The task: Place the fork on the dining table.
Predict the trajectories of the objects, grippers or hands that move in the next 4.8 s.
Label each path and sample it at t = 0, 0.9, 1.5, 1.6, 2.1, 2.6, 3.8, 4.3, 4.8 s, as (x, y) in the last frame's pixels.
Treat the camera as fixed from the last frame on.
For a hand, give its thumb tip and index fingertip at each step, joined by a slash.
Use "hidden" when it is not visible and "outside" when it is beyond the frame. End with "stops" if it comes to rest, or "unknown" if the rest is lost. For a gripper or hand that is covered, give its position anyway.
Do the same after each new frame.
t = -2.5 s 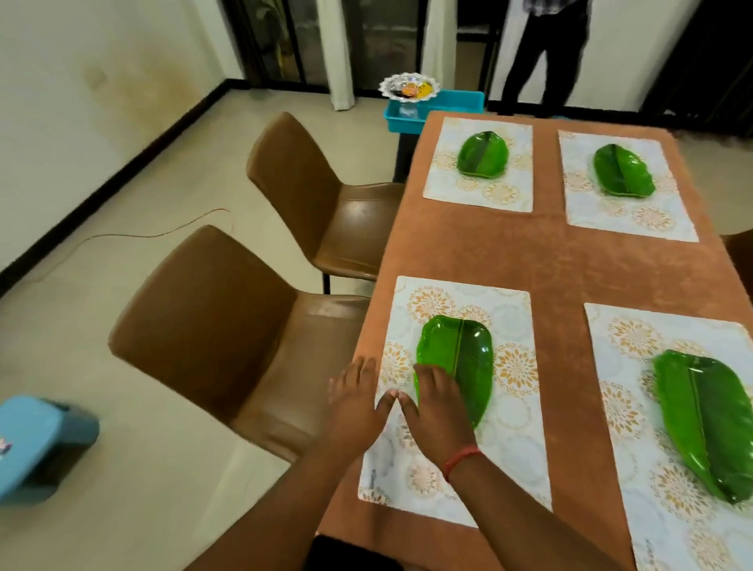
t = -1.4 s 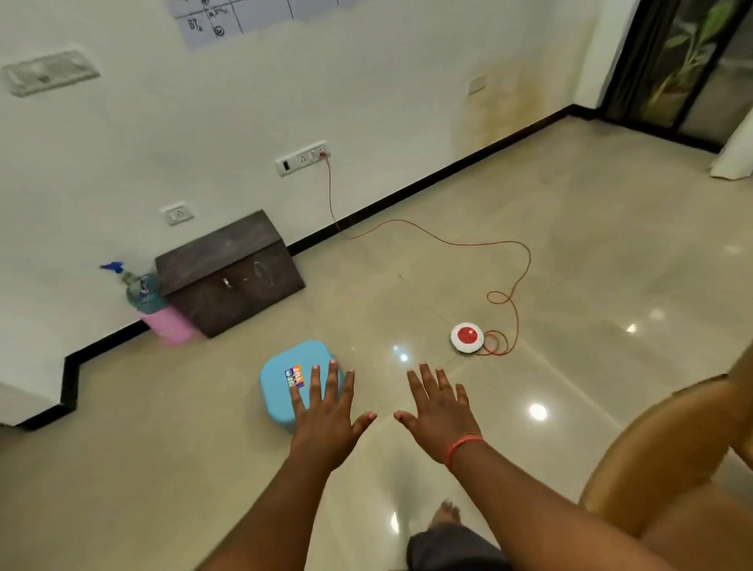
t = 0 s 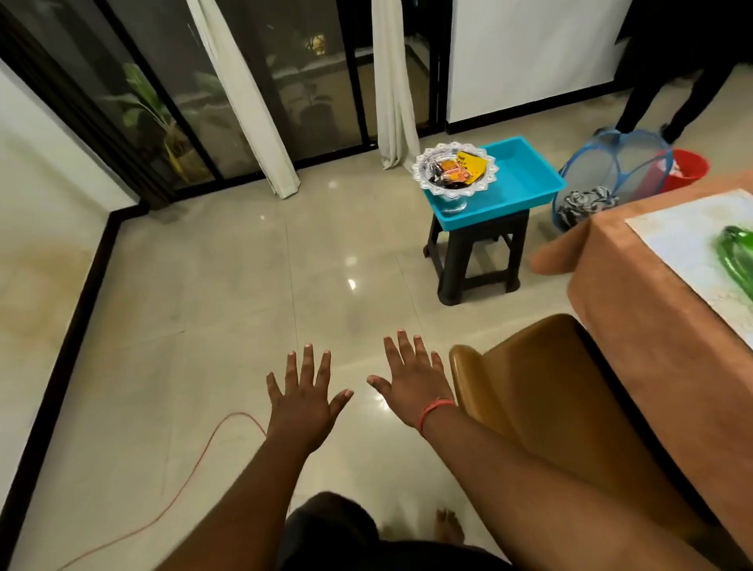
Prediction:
silver fork: hidden hidden hidden hidden hidden hidden outside outside (748, 171)
silver fork: hidden (434, 177) (434, 177) (434, 177) (434, 177) (445, 175) (719, 245) (736, 247) (692, 203)
left hand: (347, 389)/(322, 351) (391, 155)/(390, 147) (418, 133)/(423, 125) (420, 132)/(427, 127) (423, 126)/(435, 128) (450, 136)/(459, 139) (703, 219)/(699, 214) (736, 213)/(733, 212) (703, 181)/(707, 186)
right hand: (372, 374)/(389, 336) (412, 175)/(433, 171) (431, 166)/(443, 170) (433, 167)/(444, 170) (435, 171)/(439, 174) (451, 157)/(452, 155) (701, 224)/(695, 218) (749, 219)/(746, 214) (708, 211)/(703, 206)

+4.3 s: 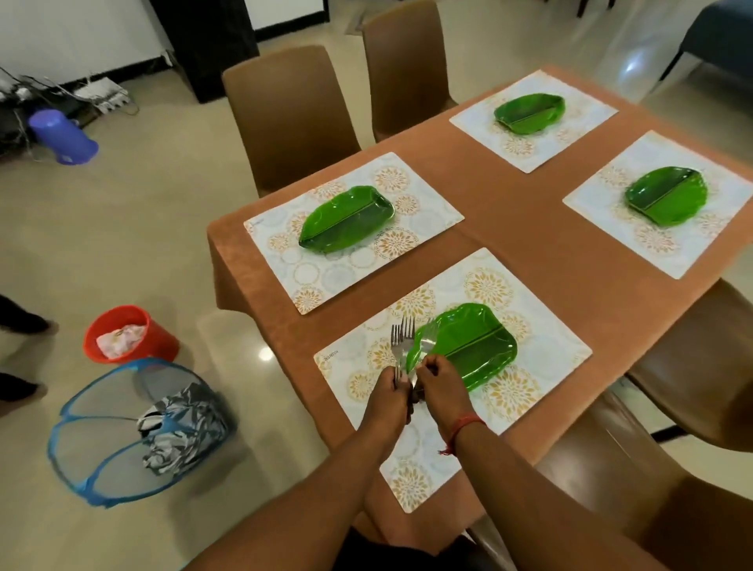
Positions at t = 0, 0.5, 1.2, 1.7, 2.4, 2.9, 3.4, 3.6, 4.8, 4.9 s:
silver fork: (420, 359) (376, 384) (374, 410) (378, 422) stops
silver fork: (399, 357) (323, 387) (333, 417) (600, 506) outside outside outside outside outside outside
left hand: (402, 378)/(409, 384) (338, 402)/(345, 397) (350, 439)/(353, 433) outside outside outside outside outside outside outside
right hand: (419, 371)/(419, 375) (385, 396)/(380, 403) (402, 426)/(397, 405) (636, 567)/(622, 562) outside outside outside outside outside outside

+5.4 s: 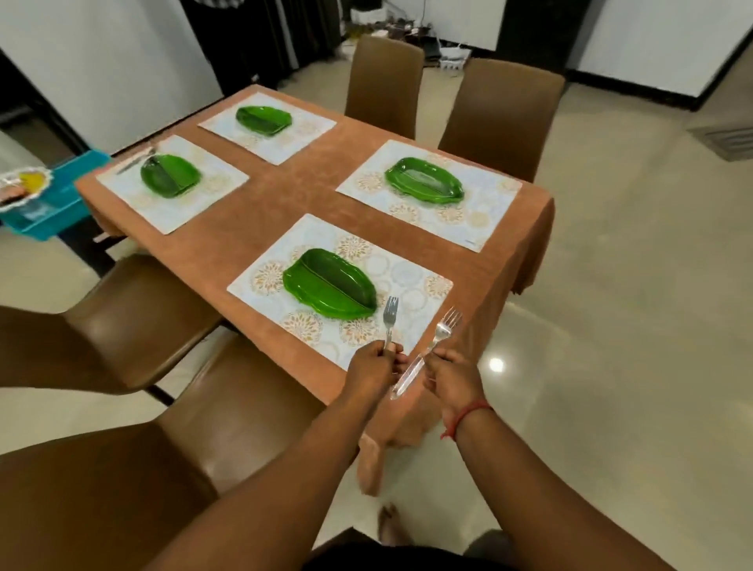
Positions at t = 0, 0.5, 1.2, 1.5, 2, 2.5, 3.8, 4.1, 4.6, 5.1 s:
silver fork: (426, 354) (380, 327) (391, 318) stops
silver fork: hidden hidden hidden (434, 230) (478, 208) (472, 210) hidden hidden hidden hidden
silver fork: (388, 333) (315, 287) (379, 243) (438, 202) (467, 146) (474, 150) (712, 21) outside outside outside
left hand: (390, 347)/(403, 354) (316, 320)/(327, 321) (382, 269)/(390, 271) (437, 227)/(442, 233) (451, 189)/(459, 186) (456, 193)/(462, 189) (699, 46)/(713, 41) outside outside outside
right hand: (422, 355)/(423, 356) (386, 332)/(382, 329) (402, 266)/(403, 276) (440, 230)/(436, 234) (486, 198)/(487, 198) (484, 200)/(485, 202) (697, 52)/(696, 40) (673, 5)/outside outside outside

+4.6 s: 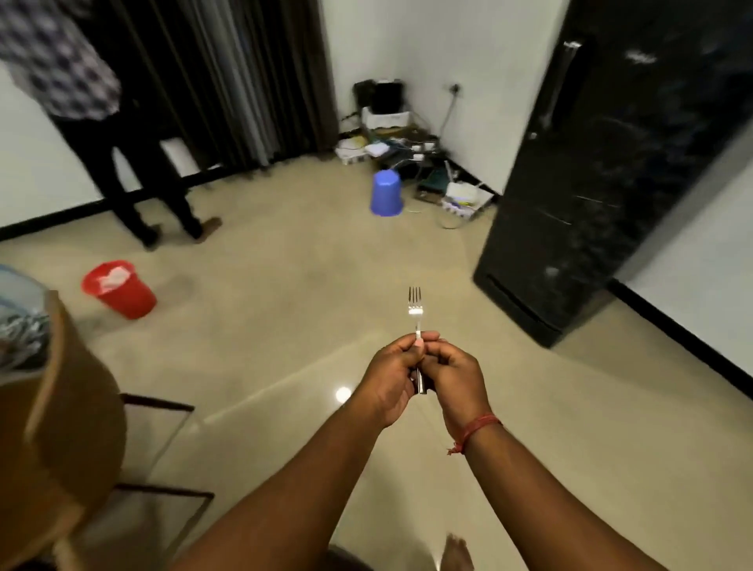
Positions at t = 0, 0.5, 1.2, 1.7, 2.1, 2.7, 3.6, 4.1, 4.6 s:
silver fork: (418, 334) (251, 222) (57, 197) outside outside outside outside outside outside
left hand: (421, 347)/(439, 341) (252, 223)/(264, 219) (58, 186)/(61, 180) outside outside outside outside outside outside
right hand: (419, 363)/(408, 349) (253, 232)/(240, 222) (64, 194)/(49, 192) outside outside outside outside outside outside

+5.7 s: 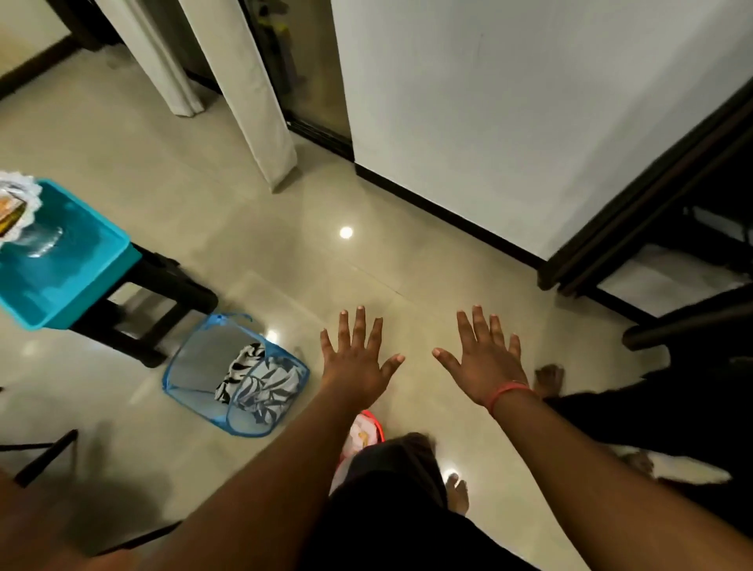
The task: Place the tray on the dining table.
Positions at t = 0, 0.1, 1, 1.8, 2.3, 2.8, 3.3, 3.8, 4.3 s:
ornate silver tray with snack packets: (7, 208) (7, 208) (7, 208) (7, 208) outside (12, 220) outside outside outside
left hand: (398, 352)/(375, 315) (388, 323)/(364, 292) (120, 91)/(92, 100) outside outside outside outside outside outside
right hand: (438, 346)/(462, 311) (423, 321)/(444, 287) (185, 62)/(186, 48) outside outside outside outside outside outside

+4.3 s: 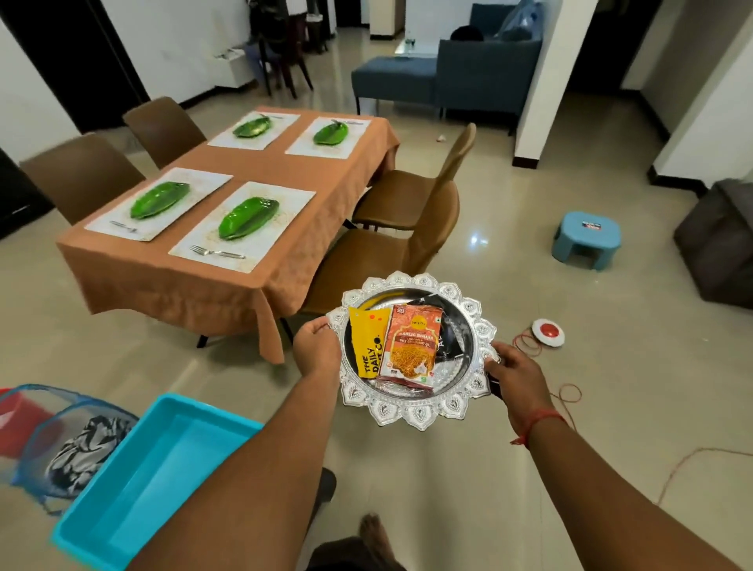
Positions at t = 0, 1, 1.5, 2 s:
ornate silver tray with snack packets: (411, 347) (320, 174) (283, 147) (253, 139)
left hand: (327, 334)/(330, 319) (268, 176)/(261, 171) (242, 148)/(235, 137) (214, 141)/(208, 134)
right hand: (483, 365)/(480, 345) (361, 160)/(358, 151) (317, 138)/(315, 129) (283, 129)/(285, 124)

